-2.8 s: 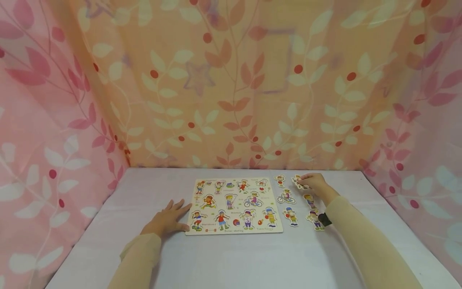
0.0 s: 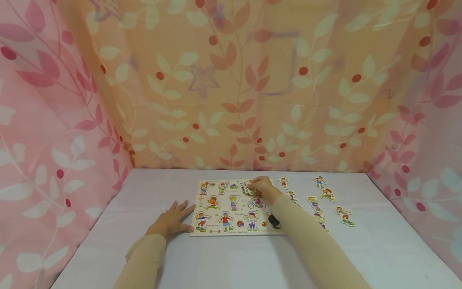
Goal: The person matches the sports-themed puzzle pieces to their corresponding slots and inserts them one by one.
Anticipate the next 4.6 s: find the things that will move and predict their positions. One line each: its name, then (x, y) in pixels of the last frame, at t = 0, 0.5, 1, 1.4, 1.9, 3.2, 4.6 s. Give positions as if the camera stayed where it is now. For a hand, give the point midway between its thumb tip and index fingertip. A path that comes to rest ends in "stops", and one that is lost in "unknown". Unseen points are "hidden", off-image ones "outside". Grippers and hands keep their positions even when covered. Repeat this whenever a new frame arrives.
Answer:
right hand: (248, 186) (246, 188) (247, 189) (249, 184) (267, 171) (285, 180) (282, 184)

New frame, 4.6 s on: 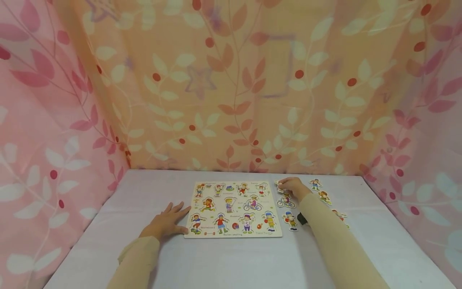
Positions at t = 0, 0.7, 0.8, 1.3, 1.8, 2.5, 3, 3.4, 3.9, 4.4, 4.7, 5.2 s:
small ball player puzzle piece: (280, 186) (270, 187) (266, 188) (263, 189) stops
right hand: (278, 186) (266, 186) (264, 187) (261, 188) (260, 191) (265, 185) (281, 179) (294, 179) (310, 182) (326, 192) (328, 195) (325, 198)

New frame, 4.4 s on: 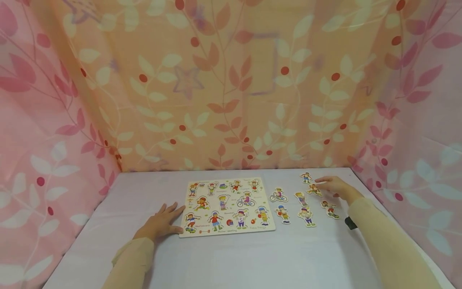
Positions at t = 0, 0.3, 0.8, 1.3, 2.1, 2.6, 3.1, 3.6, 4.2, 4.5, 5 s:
orange-shirted runner puzzle piece: (314, 189) (314, 189) (315, 189) (313, 187) (315, 187) (310, 187) (300, 187) (289, 188) (278, 187) (274, 188) (266, 190)
right hand: (316, 185) (318, 188) (315, 190) (316, 192) (317, 190) (310, 190) (300, 190) (290, 190) (279, 190) (275, 191) (266, 192)

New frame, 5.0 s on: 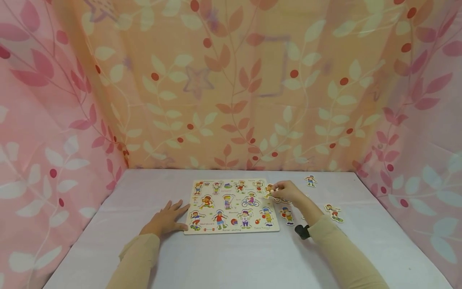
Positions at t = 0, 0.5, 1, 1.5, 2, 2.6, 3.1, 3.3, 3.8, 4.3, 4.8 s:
orange-shirted runner puzzle piece: (271, 191) (264, 192) (256, 193) (244, 196) (232, 199) (220, 199) (212, 200) (209, 200) stops
right hand: (271, 193) (263, 195) (255, 196) (242, 199) (230, 202) (219, 203) (211, 202) (208, 202) (205, 204) (207, 200) (228, 189)

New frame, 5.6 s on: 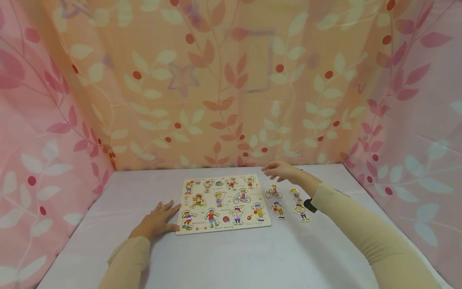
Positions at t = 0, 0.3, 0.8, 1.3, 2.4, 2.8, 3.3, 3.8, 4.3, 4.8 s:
blond athlete in purple puzzle piece: (296, 195) (296, 195) (296, 195) (296, 195) (296, 194) (294, 187) (276, 184) (256, 185) (242, 189) (228, 195)
right hand: (262, 172) (275, 169) (289, 171) (297, 190) (296, 196) (293, 189) (275, 185) (255, 185) (240, 190) (226, 196)

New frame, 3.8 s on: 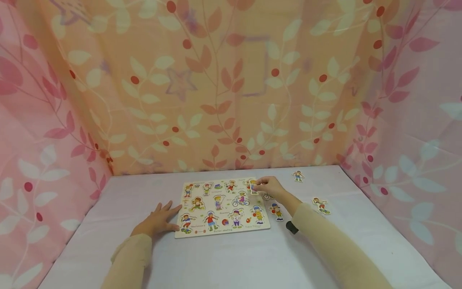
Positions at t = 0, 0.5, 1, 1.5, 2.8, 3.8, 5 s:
blond athlete in purple puzzle piece: (254, 187) (241, 191) (226, 197) (219, 202) stops
right hand: (254, 187) (239, 192) (224, 198) (217, 203) (253, 183) (270, 193) (270, 196)

